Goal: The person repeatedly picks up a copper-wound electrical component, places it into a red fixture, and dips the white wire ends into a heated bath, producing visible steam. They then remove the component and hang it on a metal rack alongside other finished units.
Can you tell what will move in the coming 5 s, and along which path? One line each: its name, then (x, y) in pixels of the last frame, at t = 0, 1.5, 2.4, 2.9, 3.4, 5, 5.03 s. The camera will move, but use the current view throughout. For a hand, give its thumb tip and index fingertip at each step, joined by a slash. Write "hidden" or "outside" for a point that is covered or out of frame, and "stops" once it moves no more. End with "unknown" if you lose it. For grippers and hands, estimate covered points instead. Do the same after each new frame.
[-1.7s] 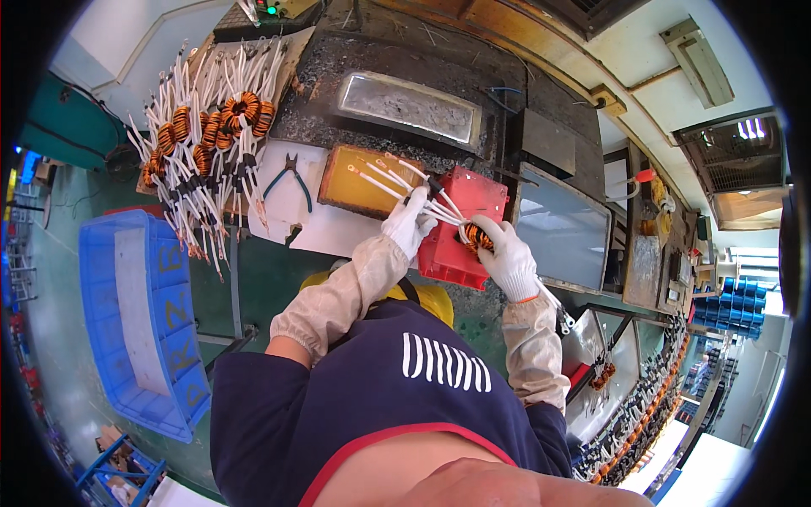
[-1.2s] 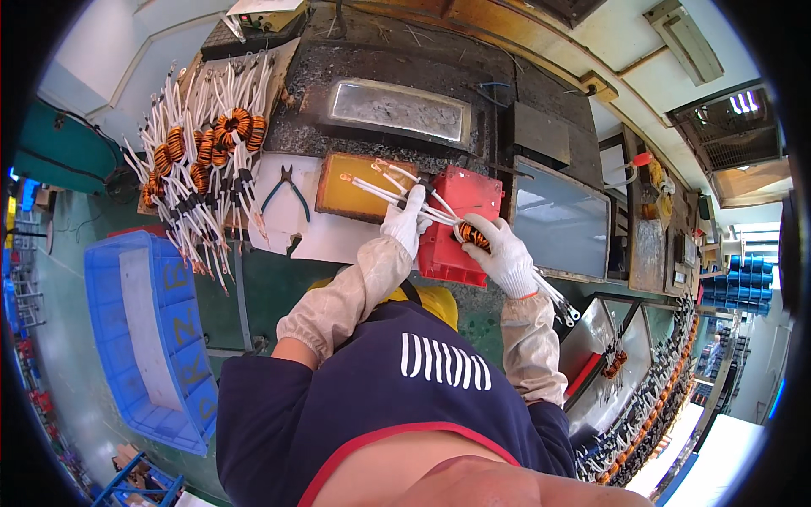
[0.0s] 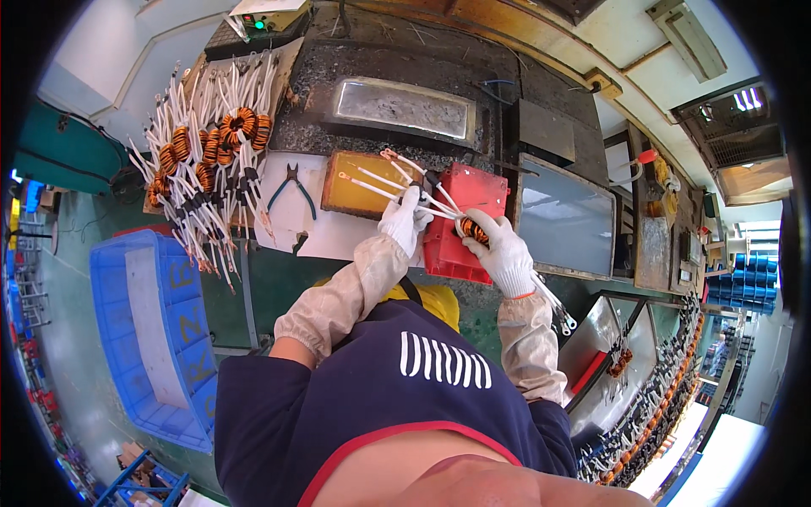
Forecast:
copper-wound toroidal coil with white leads: (471, 228) (486, 229) (474, 230) (475, 223) (473, 214) (470, 179) (470, 179)
left hand: (413, 187)/(416, 192) (421, 197)/(421, 189) (433, 191)/(428, 189) (435, 180)/(431, 184) (432, 172)/(434, 177) (445, 141)/(437, 145) (446, 142)/(437, 145)
right hand: (470, 243)/(473, 213) (394, 210)/(395, 176) (473, 243)/(479, 213) (473, 236)/(481, 209) (471, 224)/(479, 198) (466, 187)/(476, 166) (466, 187)/(476, 166)

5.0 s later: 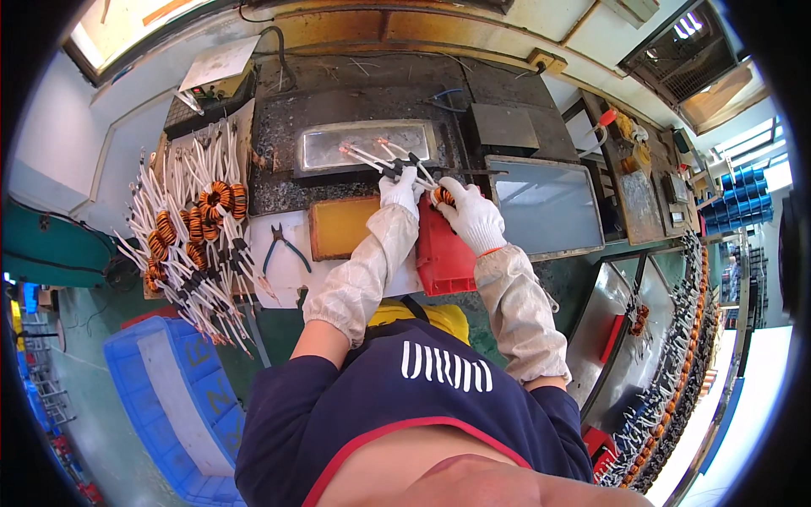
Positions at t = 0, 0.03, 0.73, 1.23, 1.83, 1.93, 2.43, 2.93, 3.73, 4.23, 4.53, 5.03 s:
left hand: (411, 166)/(405, 172) (412, 166)/(405, 172) (380, 158)/(388, 166) (378, 167)/(390, 171) (391, 160)/(395, 165) stops

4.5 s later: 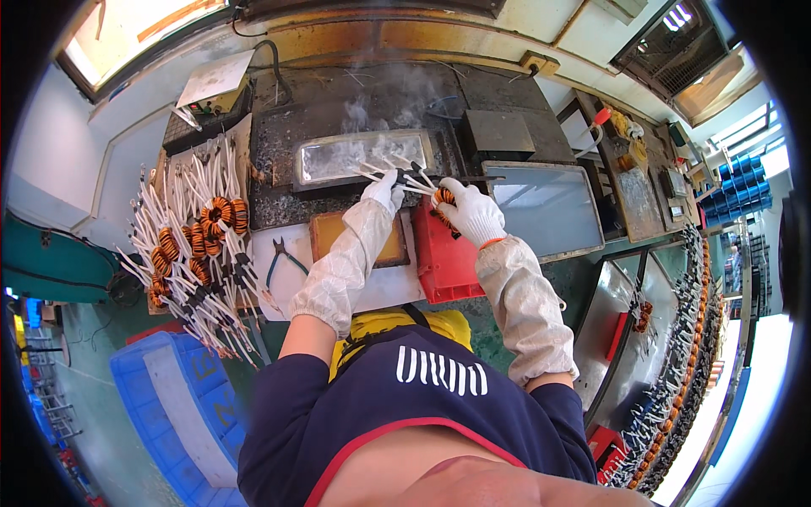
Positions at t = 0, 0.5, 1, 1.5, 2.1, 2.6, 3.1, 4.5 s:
copper-wound toroidal coil with white leads: (444, 198) (444, 198) (443, 198) (455, 216) (473, 236) (482, 260) stops
left hand: (391, 168)/(396, 178) (392, 167)/(396, 178) (393, 170)/(398, 176) (406, 176)/(413, 184) (426, 174)/(430, 183) (447, 292)/(455, 266) (438, 299)/(450, 272) unknown
right hand: (438, 204)/(446, 186) (438, 204)/(446, 185) (438, 203)/(446, 185) (454, 222)/(461, 201) (469, 246)/(482, 221) (474, 263)/(504, 254) stops

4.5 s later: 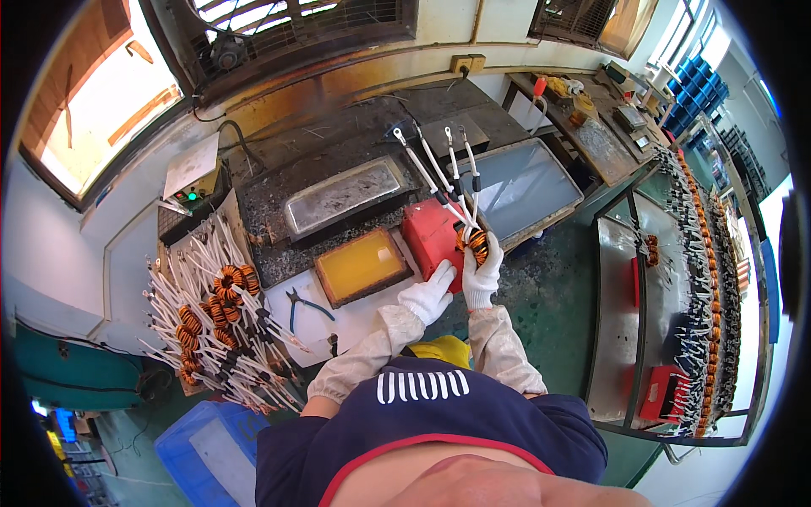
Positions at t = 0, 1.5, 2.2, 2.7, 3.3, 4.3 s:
copper-wound toroidal coil with white leads: (474, 243) (476, 246) (481, 242) (476, 245) (474, 248) (547, 281)
right hand: (469, 249)/(492, 233) (469, 250)/(490, 231) (476, 249)/(497, 232) (473, 252)/(492, 235) (469, 256)/(489, 237) (552, 285)/(560, 267)

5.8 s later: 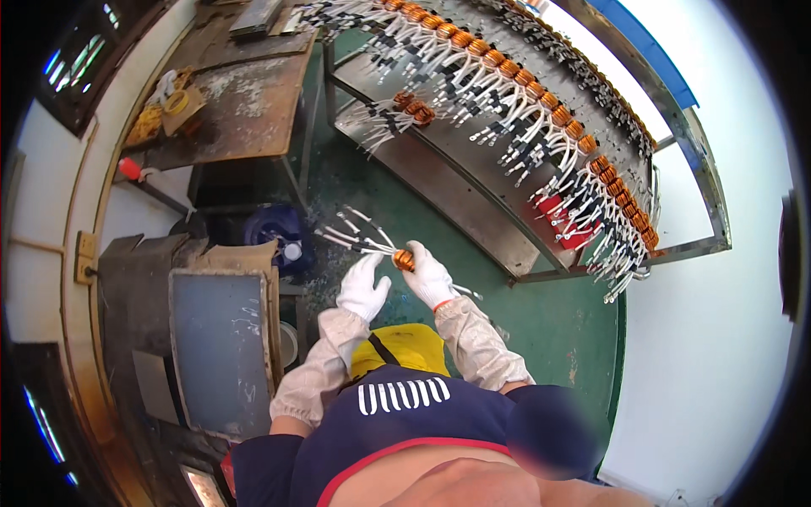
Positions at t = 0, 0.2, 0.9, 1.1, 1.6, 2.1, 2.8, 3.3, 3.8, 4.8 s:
copper-wound toroidal coil with white leads: (404, 260) (400, 258) (381, 217) (398, 182) hidden hidden hidden (429, 122) stops
left hand: (385, 281)/(380, 255) (393, 259)/(402, 240) (378, 228)/(370, 213) (397, 191)/(388, 176) (423, 163)/(426, 155) (428, 161)/(435, 154) (362, 302)/(357, 300) (370, 358)/(366, 363) (373, 420)/(371, 420) outside/(388, 504)
right hand: (405, 269)/(411, 245) (398, 263)/(405, 239) (469, 291)/(468, 281) (478, 320)/(483, 315) (456, 349)/(460, 349) (454, 361)/(457, 363) (484, 301)/(483, 296) (428, 264)/(420, 261) (376, 341)/(366, 337) (293, 490)/(290, 493)

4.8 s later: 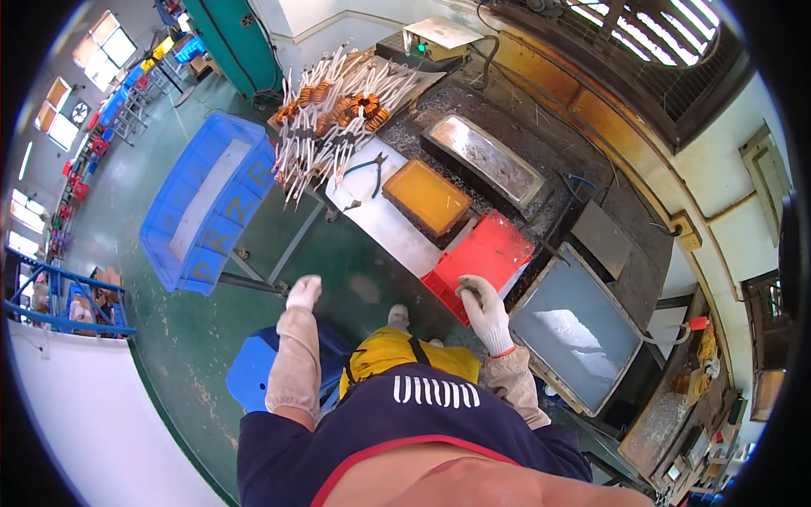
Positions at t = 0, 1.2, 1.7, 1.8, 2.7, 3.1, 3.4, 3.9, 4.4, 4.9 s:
copper-wound toroidal coil with white leads: (361, 110) (364, 108) (357, 102) (359, 108) (463, 271) (480, 279) (480, 280) (477, 264) stops
left hand: (318, 278)/(321, 282) (378, 126)/(375, 130) (367, 132)/(365, 141) (364, 145)/(364, 153) (397, 243)/(412, 246) (474, 214)/(487, 214) (501, 206)/(514, 207) (496, 191)/(505, 193) (511, 179)/(523, 187) (510, 171)/(517, 190)
right hand: (465, 292)/(463, 281) (444, 270)/(452, 262) (430, 242)/(438, 229) (425, 223)/(433, 203) (460, 289)/(481, 287) (475, 291)/(493, 293) (473, 289)/(493, 294) (472, 286)/(490, 289) (472, 288)/(490, 289) (466, 280)/(494, 287)

